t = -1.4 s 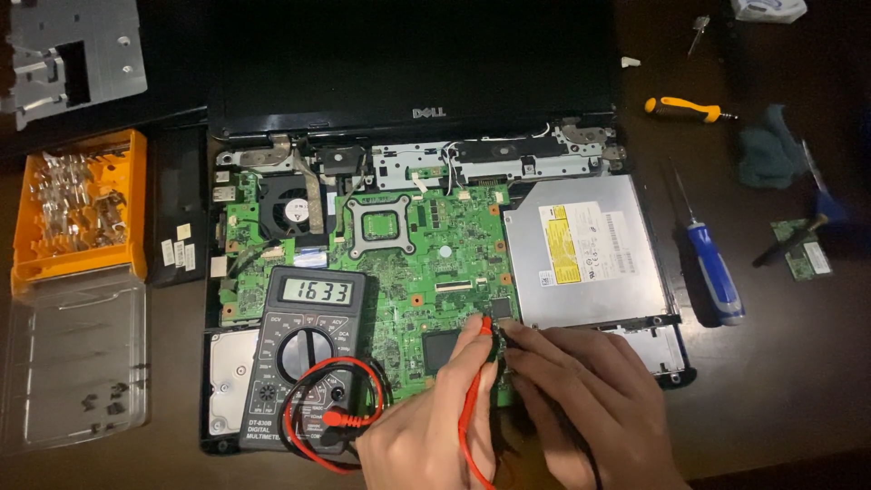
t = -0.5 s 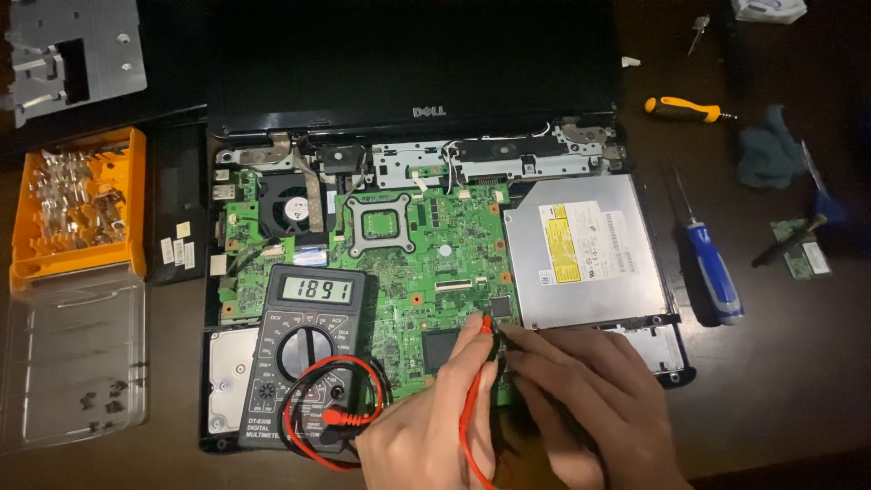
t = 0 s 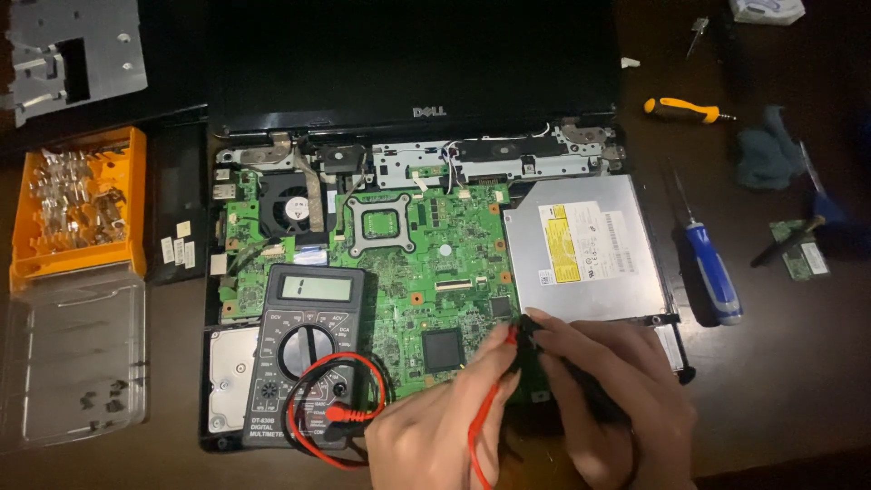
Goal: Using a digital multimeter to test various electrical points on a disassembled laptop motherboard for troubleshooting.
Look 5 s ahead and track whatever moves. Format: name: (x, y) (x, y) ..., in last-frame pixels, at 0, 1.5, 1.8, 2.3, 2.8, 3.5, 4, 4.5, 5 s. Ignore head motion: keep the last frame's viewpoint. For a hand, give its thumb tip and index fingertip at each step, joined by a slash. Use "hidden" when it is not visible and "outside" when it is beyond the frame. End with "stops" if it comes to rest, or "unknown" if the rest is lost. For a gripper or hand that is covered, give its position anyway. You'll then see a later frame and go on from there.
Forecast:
red multimeter probe: (498, 374) (510, 342) (511, 339) (510, 346) (512, 345) (513, 343) (511, 342) (512, 342) (500, 347)
black multimeter probe: (558, 359) (546, 348) (543, 346) (544, 347) (543, 346) (541, 341) (542, 343) (545, 345) (587, 360)
left hand: (498, 373)/(497, 353) (509, 371)/(505, 360) (510, 371)/(507, 357) (505, 384)/(513, 367) (502, 380)/(513, 369) (506, 376)/(515, 361) stops
right hand: (545, 372)/(539, 338) (544, 375)/(532, 346) (544, 381)/(530, 349) (544, 378)/(533, 347) (544, 382)/(534, 345) (544, 380)/(530, 345) (543, 376)/(532, 344) (546, 380)/(532, 343) (578, 379)/(586, 335)

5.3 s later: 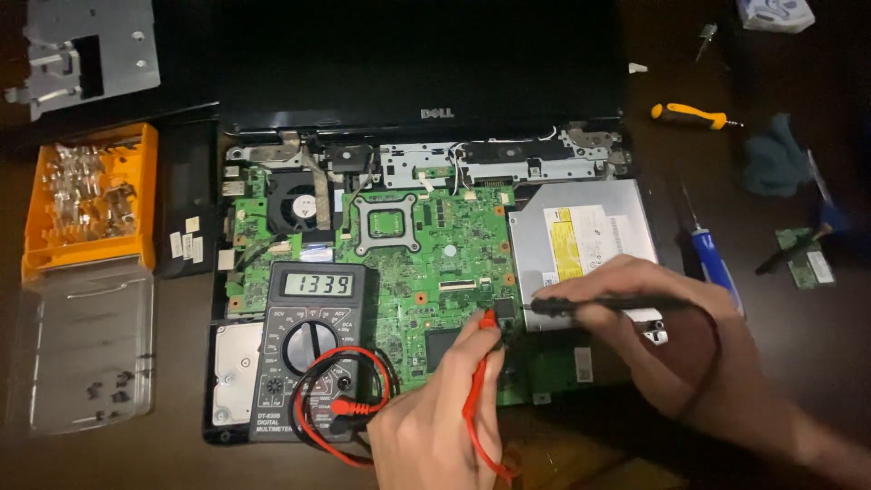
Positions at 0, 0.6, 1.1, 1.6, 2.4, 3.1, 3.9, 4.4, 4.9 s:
red multimeter probe: (482, 357) (484, 351) (488, 350) (499, 348) (508, 322) (506, 318) (496, 349) (448, 327) (445, 317)
black multimeter probe: (593, 305) (570, 261) (568, 260) (568, 263) (567, 265) (568, 266) (567, 279) (539, 331) (504, 324)
left hand: (484, 364)/(484, 342) (486, 354)/(484, 342) (493, 355)/(487, 341) (510, 326)/(491, 317) (512, 311)/(494, 324) (506, 316)/(499, 317) (511, 346)/(493, 328) (474, 402)/(471, 354) (470, 383)/(462, 335)
right hand: (585, 322)/(565, 306) (551, 272)/(540, 276) (550, 269)/(539, 277) (549, 273)/(533, 276) (547, 278)/(534, 275) (546, 280)/(536, 277) (543, 293)/(539, 284) (523, 344)/(509, 325) (512, 349)/(491, 323)

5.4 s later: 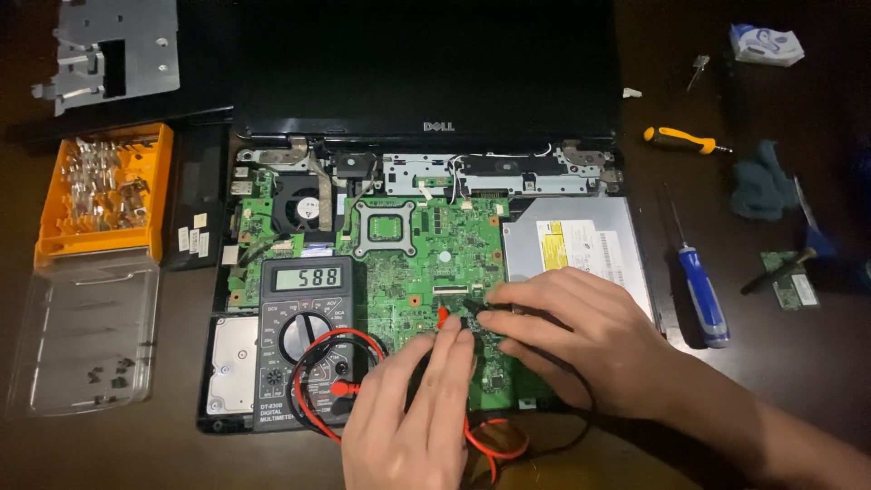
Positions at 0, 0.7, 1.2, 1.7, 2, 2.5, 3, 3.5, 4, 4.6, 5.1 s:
red multimeter probe: (442, 318) (450, 318) (455, 319) (453, 316) (452, 314) (450, 313) (450, 314) (449, 314) (450, 315) (456, 314) (494, 291)
black multimeter probe: (490, 314) (491, 317) (492, 318) (491, 319) (492, 317) (492, 318) (492, 318) (492, 318) (493, 318) (564, 316) (564, 310)
left hand: (461, 374)/(464, 335) (467, 384)/(473, 336) (459, 388)/(474, 339) (461, 390)/(469, 335) (469, 384)/(467, 334) (469, 375)/(464, 335) (471, 373)/(464, 333) (472, 372)/(464, 334) (471, 376)/(464, 333) (466, 384)/(475, 336) (503, 374)/(511, 315)
right hand: (508, 346)/(490, 320) (507, 350)/(485, 322) (512, 349)/(490, 323) (514, 347)/(490, 322) (514, 347)/(490, 320) (514, 348)/(491, 320) (512, 349)/(492, 320) (513, 350)/(491, 320) (513, 350)/(492, 320) (543, 316)/(529, 298) (543, 314)/(528, 294)

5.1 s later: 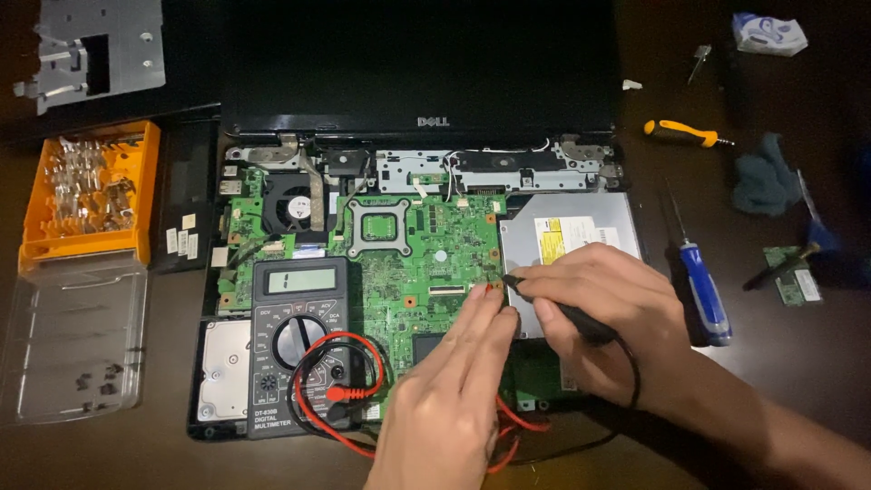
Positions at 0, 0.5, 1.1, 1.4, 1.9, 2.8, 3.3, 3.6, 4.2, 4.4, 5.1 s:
red multimeter probe: (490, 289) (487, 288) (486, 288) (485, 287) (484, 289) (474, 280) stops
black multimeter probe: (561, 308) (559, 309) (559, 308) (559, 307) (559, 309) (548, 303) (537, 302) stops
left hand: (499, 373)/(507, 314) (496, 366)/(500, 308) (497, 361)/(502, 307) (497, 362)/(501, 307) (495, 363)/(501, 307) (485, 364)/(489, 301) (482, 356)/(484, 293) stops
right hand: (540, 312)/(524, 292) (538, 311)/(521, 293) (539, 308)/(522, 291) (539, 308)/(521, 292) (537, 308)/(520, 292) (530, 310)/(511, 286) (521, 316)/(500, 286) stops

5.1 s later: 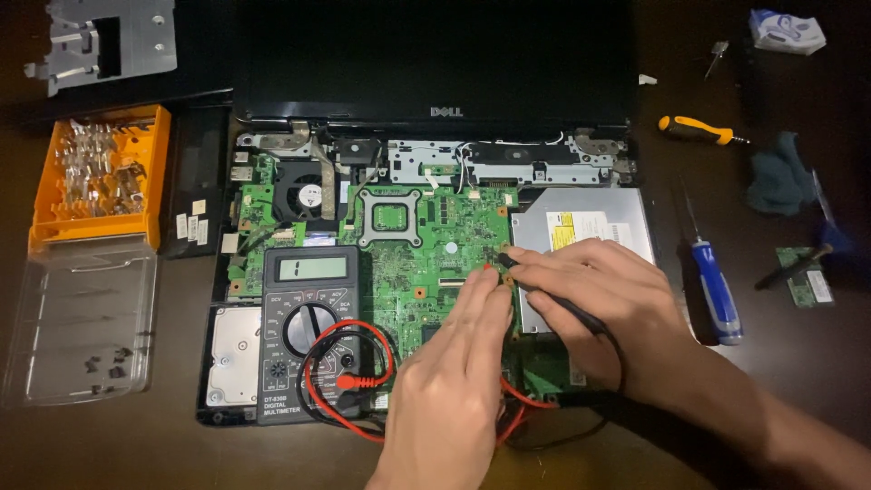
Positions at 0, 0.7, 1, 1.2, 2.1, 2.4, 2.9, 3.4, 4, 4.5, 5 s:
left hand: (496, 350)/(500, 286) (496, 348)/(500, 287) (493, 349)/(495, 284) (491, 352)/(491, 282) (487, 368)/(501, 281) (491, 355)/(498, 278) (490, 355)/(498, 277) (482, 351)/(490, 276) (483, 359)/(495, 276) (487, 355)/(498, 277) (490, 348)/(500, 270)

